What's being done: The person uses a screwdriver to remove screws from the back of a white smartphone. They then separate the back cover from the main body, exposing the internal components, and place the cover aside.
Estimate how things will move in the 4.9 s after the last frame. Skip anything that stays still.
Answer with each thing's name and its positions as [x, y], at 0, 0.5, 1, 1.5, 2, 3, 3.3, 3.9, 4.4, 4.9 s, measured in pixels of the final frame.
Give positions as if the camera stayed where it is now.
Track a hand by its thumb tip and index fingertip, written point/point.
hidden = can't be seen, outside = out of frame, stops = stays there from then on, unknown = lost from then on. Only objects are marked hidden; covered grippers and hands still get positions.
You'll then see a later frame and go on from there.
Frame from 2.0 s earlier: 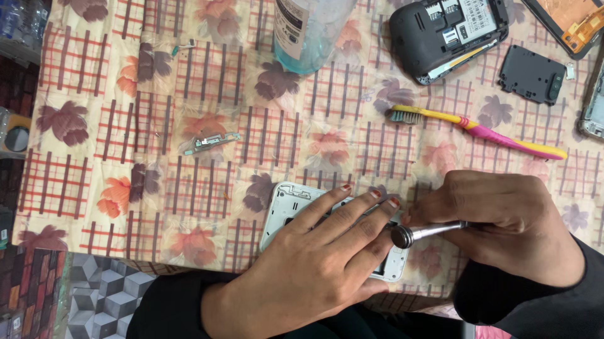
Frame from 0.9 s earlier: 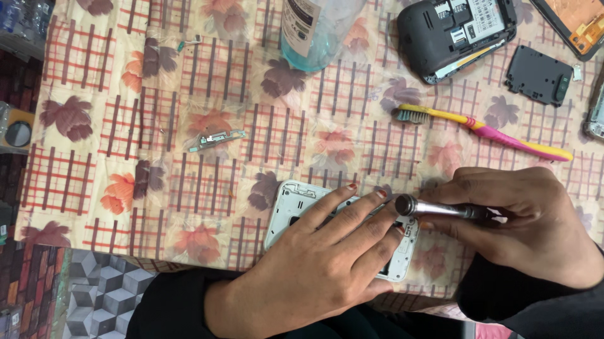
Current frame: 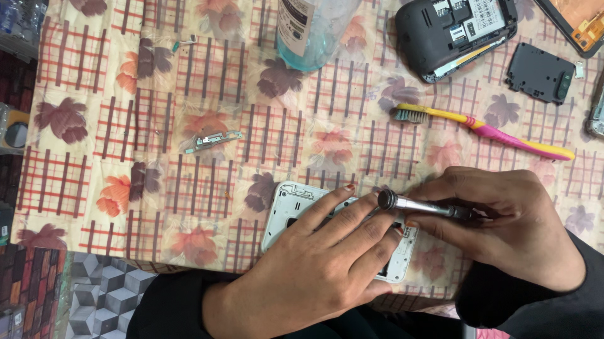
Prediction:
metal precision screwdriver: [427, 207] [425, 207] [539, 204] [506, 215] [503, 241] [488, 231] [492, 216] [442, 173] [481, 185] [418, 209]
white smartphone: [340, 232] [340, 232] [341, 232] [341, 230] [340, 229] [341, 230] [340, 230] [330, 219] [325, 217] [319, 210]
left hand: [391, 292]/[386, 239] [389, 290]/[388, 236] [388, 286]/[385, 234] [389, 290]/[387, 231] [392, 291]/[386, 233] [391, 286]/[388, 231] [389, 292]/[387, 233] [380, 253]/[379, 213] [383, 266]/[377, 208] [377, 257]/[368, 201]
right hand: [423, 226]/[416, 192] [429, 224]/[420, 192] [495, 205]/[475, 199] [501, 215]/[513, 196] [490, 224]/[451, 214] [498, 239]/[435, 224] [477, 228]/[427, 211] [438, 179]/[429, 157] [454, 208]/[457, 200] [417, 222]/[409, 201]

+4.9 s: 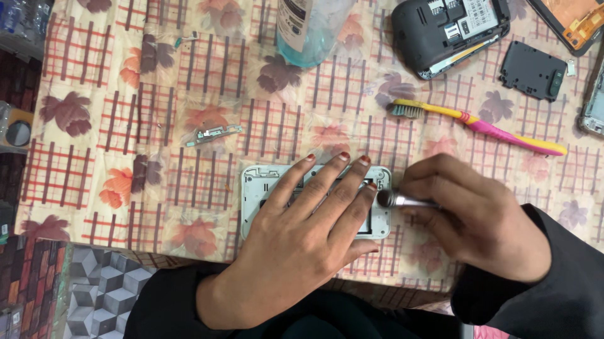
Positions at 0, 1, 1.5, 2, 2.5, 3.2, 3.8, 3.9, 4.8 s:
metal precision screwdriver: [413, 202] [393, 224] [425, 214] [510, 233] [493, 231] [489, 230] [466, 276] stops
white smartphone: [316, 202] [315, 203] [315, 203] [315, 206] [314, 205] [314, 205] [338, 228] stops
left hand: [373, 247]/[364, 193] [373, 246]/[362, 191] [371, 246]/[362, 191] [370, 251]/[364, 194] [370, 251]/[363, 194] [369, 249]/[363, 195] [390, 280]/[385, 229] [387, 281]/[384, 231] [384, 285]/[386, 229]
right hand: [412, 214]/[404, 193] [407, 221]/[396, 204] [431, 217]/[416, 202] [496, 232]/[485, 213] [480, 242]/[468, 214] [440, 246]/[432, 235] [429, 282]/[467, 275] [437, 284]/[479, 279] [464, 286]/[448, 241]

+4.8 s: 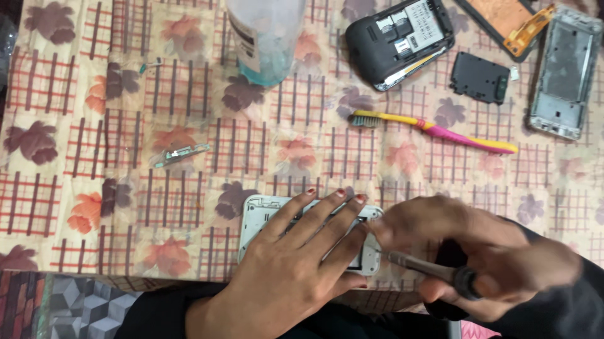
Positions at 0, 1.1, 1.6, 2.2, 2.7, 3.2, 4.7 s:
metal precision screwdriver: [429, 268] [446, 300] [434, 278] [457, 237] [449, 204] [434, 236] [448, 232]
right hand: [424, 276]/[410, 235] [380, 295]/[411, 272] [423, 304]/[468, 291] [444, 250]/[491, 230] [446, 211]/[502, 184] [432, 244]/[498, 240] [450, 243]/[527, 213]

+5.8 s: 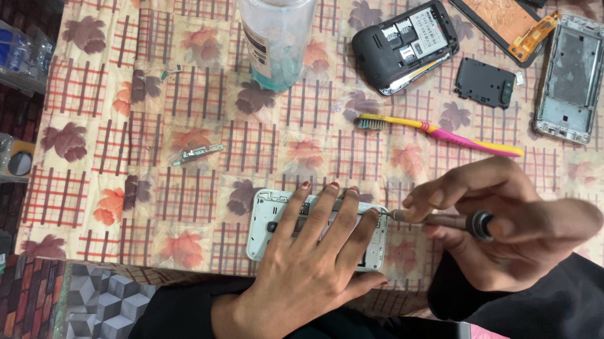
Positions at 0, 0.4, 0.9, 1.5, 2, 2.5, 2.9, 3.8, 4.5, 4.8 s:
metal precision screwdriver: [442, 220] [455, 227] [438, 210] [442, 217] [441, 223] [438, 212] [446, 214] [445, 215] [446, 219] [447, 220]
right hand: [444, 232]/[502, 224] [459, 221]/[505, 208] [453, 214]/[494, 185] [461, 235]/[489, 212] [437, 244]/[500, 220] [443, 223]/[483, 189] [452, 224]/[486, 193] [451, 226]/[481, 197] [443, 238]/[482, 211] [451, 233]/[503, 206]

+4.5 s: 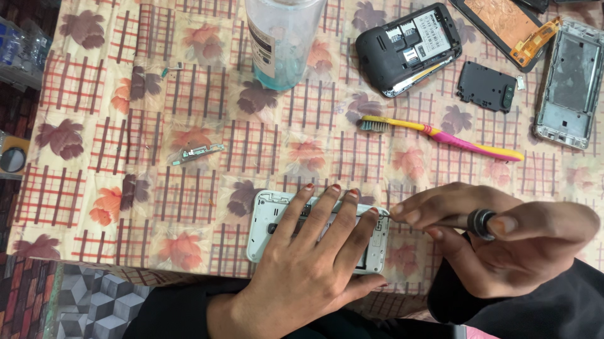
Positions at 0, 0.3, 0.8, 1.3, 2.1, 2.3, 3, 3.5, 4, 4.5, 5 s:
metal precision screwdriver: [448, 221] [450, 223] [452, 221] [446, 225] [445, 245] [444, 246] [437, 256] [443, 259] [441, 254] [440, 257] [471, 240]
left hand: [385, 289]/[366, 217] [383, 290]/[366, 217] [384, 288]/[367, 217] [383, 289]/[365, 217] [380, 274]/[360, 207] stops
right hand: [444, 240]/[486, 213] [452, 235]/[507, 208] [458, 233]/[509, 209] [445, 244]/[493, 220] [439, 263]/[485, 235] [440, 259]/[489, 232] [438, 270]/[502, 252] [465, 259]/[493, 244] [439, 285]/[489, 256] [442, 281]/[496, 251] [462, 240]/[456, 246]

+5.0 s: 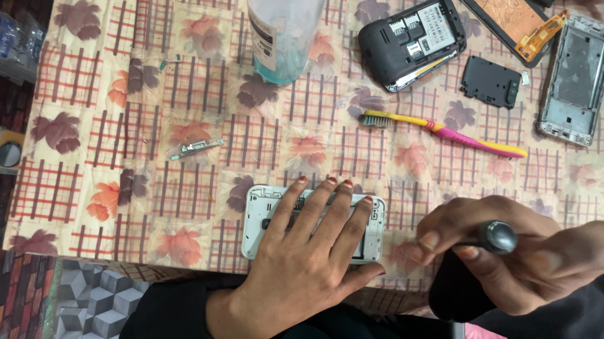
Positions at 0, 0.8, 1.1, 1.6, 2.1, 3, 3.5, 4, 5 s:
metal precision screwdriver: [477, 239] [376, 223] [374, 226] [374, 223] [451, 244] [458, 258] [461, 262] [439, 266] [447, 250]
left hand: [381, 272]/[361, 204] [378, 272]/[357, 203] [378, 277]/[354, 194] [378, 275]/[354, 194] [380, 273]/[362, 202] [382, 270]/[370, 204] stops
right hand: [467, 239]/[461, 245] [401, 262]/[382, 233] [399, 255]/[380, 230] [394, 252]/[377, 224] [454, 272]/[449, 266] [444, 278]/[497, 263] [456, 268]/[509, 267] [424, 293]/[475, 269] [438, 271]/[483, 260]

